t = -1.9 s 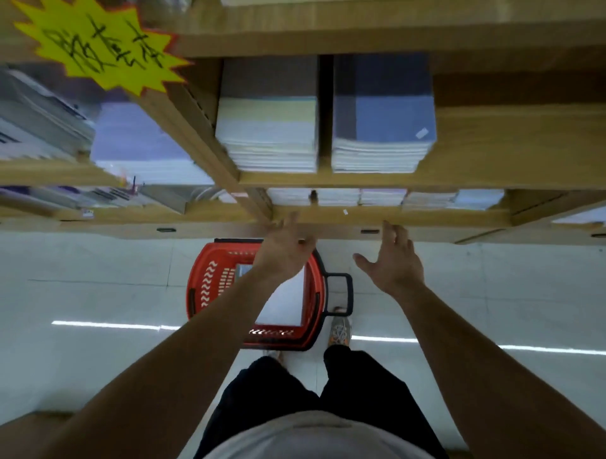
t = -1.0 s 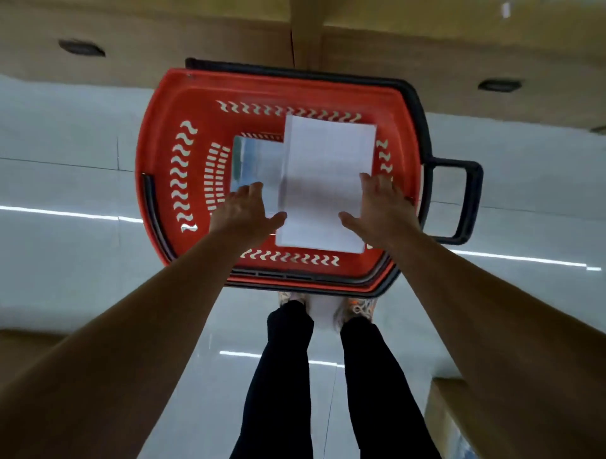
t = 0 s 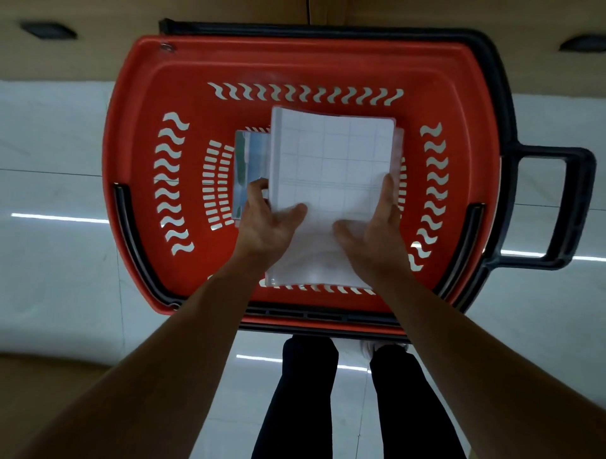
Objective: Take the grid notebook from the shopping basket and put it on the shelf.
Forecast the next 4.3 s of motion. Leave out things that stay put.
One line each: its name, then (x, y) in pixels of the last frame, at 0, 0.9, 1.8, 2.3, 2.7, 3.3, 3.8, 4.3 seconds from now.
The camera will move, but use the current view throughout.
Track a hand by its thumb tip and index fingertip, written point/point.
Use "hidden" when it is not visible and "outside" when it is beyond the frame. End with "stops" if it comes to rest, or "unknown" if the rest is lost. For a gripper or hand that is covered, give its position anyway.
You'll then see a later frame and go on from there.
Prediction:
white grid notebook stack: (329, 197) (338, 207) hidden hidden hidden hidden hidden hidden
left hand: (304, 206)/(276, 182) (314, 202)/(301, 180) unknown
right hand: (332, 221)/(388, 171) (367, 199)/(394, 200) unknown

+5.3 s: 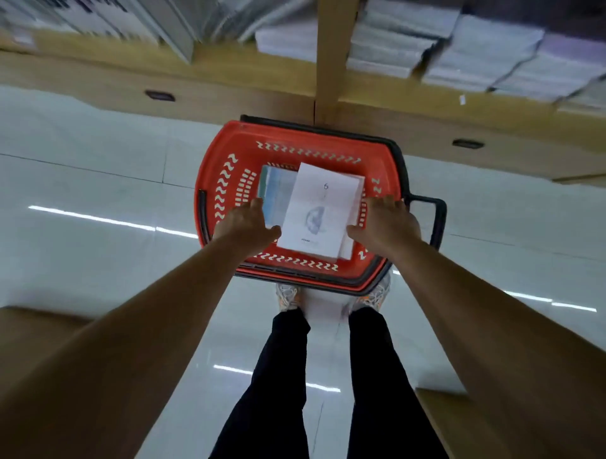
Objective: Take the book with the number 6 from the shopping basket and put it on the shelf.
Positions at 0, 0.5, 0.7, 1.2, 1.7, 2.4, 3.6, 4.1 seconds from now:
white number 6 book stack: (320, 210) (321, 208) (331, 207) (329, 206) (319, 205) (317, 204) hidden outside
left hand: (285, 228)/(264, 198) (298, 218)/(287, 212) (309, 212)/(302, 211) (318, 217)/(300, 204) (303, 212)/(294, 195) (296, 211)/(277, 184) unknown
right hand: (349, 228)/(372, 195) (332, 219)/(358, 202) (342, 214)/(368, 204) (330, 213)/(363, 199) (326, 208)/(350, 193) (332, 202)/(352, 182) unknown

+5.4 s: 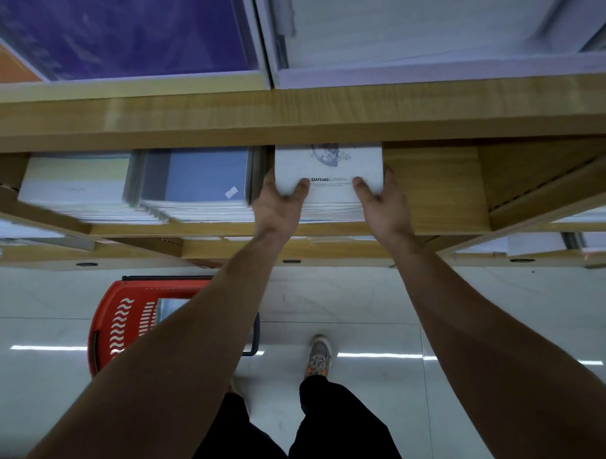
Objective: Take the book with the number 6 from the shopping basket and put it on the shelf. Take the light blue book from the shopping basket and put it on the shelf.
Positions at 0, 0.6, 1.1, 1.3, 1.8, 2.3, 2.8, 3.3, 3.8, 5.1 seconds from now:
white number 6 book stack: (329, 170) (328, 164) (332, 150) (333, 150) (332, 152) (328, 148) (319, 164) stops
light blue book stack: (170, 309) (170, 309) (170, 309) (170, 309) (170, 309) (170, 309) (170, 309) (170, 309) (170, 309) (177, 322)
left hand: (305, 178)/(285, 169) (305, 194)/(287, 184) (297, 220)/(278, 198) (292, 214)/(275, 195) (301, 210)/(278, 192) (291, 219)/(280, 206) (128, 341)/(122, 318) outside (136, 360)/(126, 360) (179, 326)/(170, 342)
right hand: (357, 178)/(370, 165) (356, 187)/(365, 180) (349, 217)/(362, 207) (347, 213)/(361, 208) (345, 209)/(354, 206) (337, 221)/(362, 214) (206, 331)/(239, 292) (41, 380)/(79, 332) (149, 330)/(160, 306) (188, 317)/(196, 303)

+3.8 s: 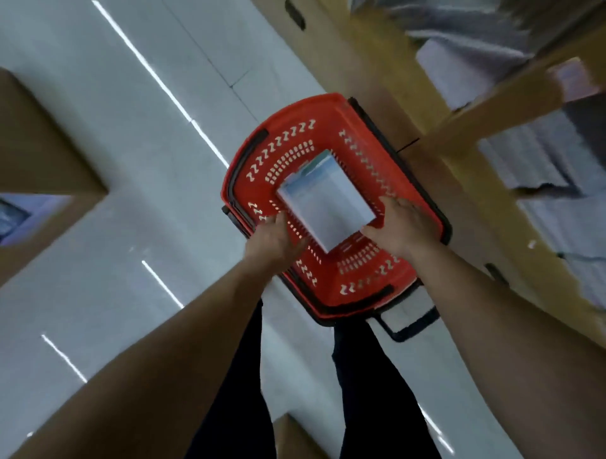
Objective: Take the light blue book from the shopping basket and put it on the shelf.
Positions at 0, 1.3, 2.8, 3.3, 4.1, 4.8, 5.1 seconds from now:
light blue book stack: (327, 201) (326, 197) outside hidden hidden outside outside
left hand: (310, 238)/(289, 215) (325, 205)/(298, 205) outside/(433, 326) unknown
right hand: (360, 226)/(384, 201) (337, 203)/(352, 193) outside unknown

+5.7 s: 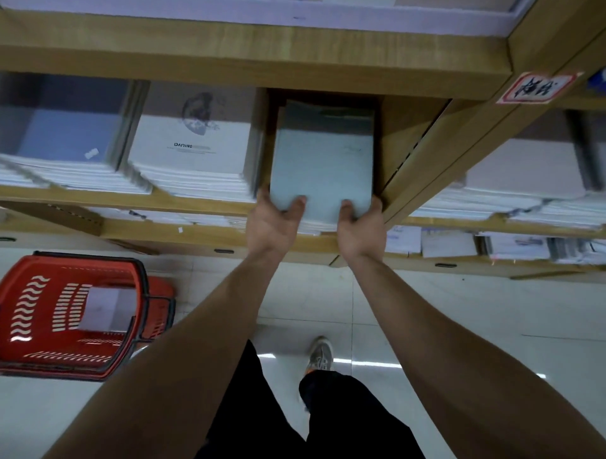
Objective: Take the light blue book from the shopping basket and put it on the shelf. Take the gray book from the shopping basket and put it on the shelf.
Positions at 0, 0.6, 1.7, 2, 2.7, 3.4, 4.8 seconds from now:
light blue book stack: (322, 163) (330, 143) stops
left hand: (305, 194)/(277, 188) (313, 172)/(288, 169) (298, 199)/(291, 193) (248, 240)/(237, 227) (47, 379)/(43, 371) outside (114, 315)/(114, 328)
right hand: (349, 199)/(363, 199) (350, 185)/(370, 179) (305, 205)/(316, 158) (299, 201)/(310, 152) (153, 336)/(181, 281) outside (125, 304)/(126, 285)

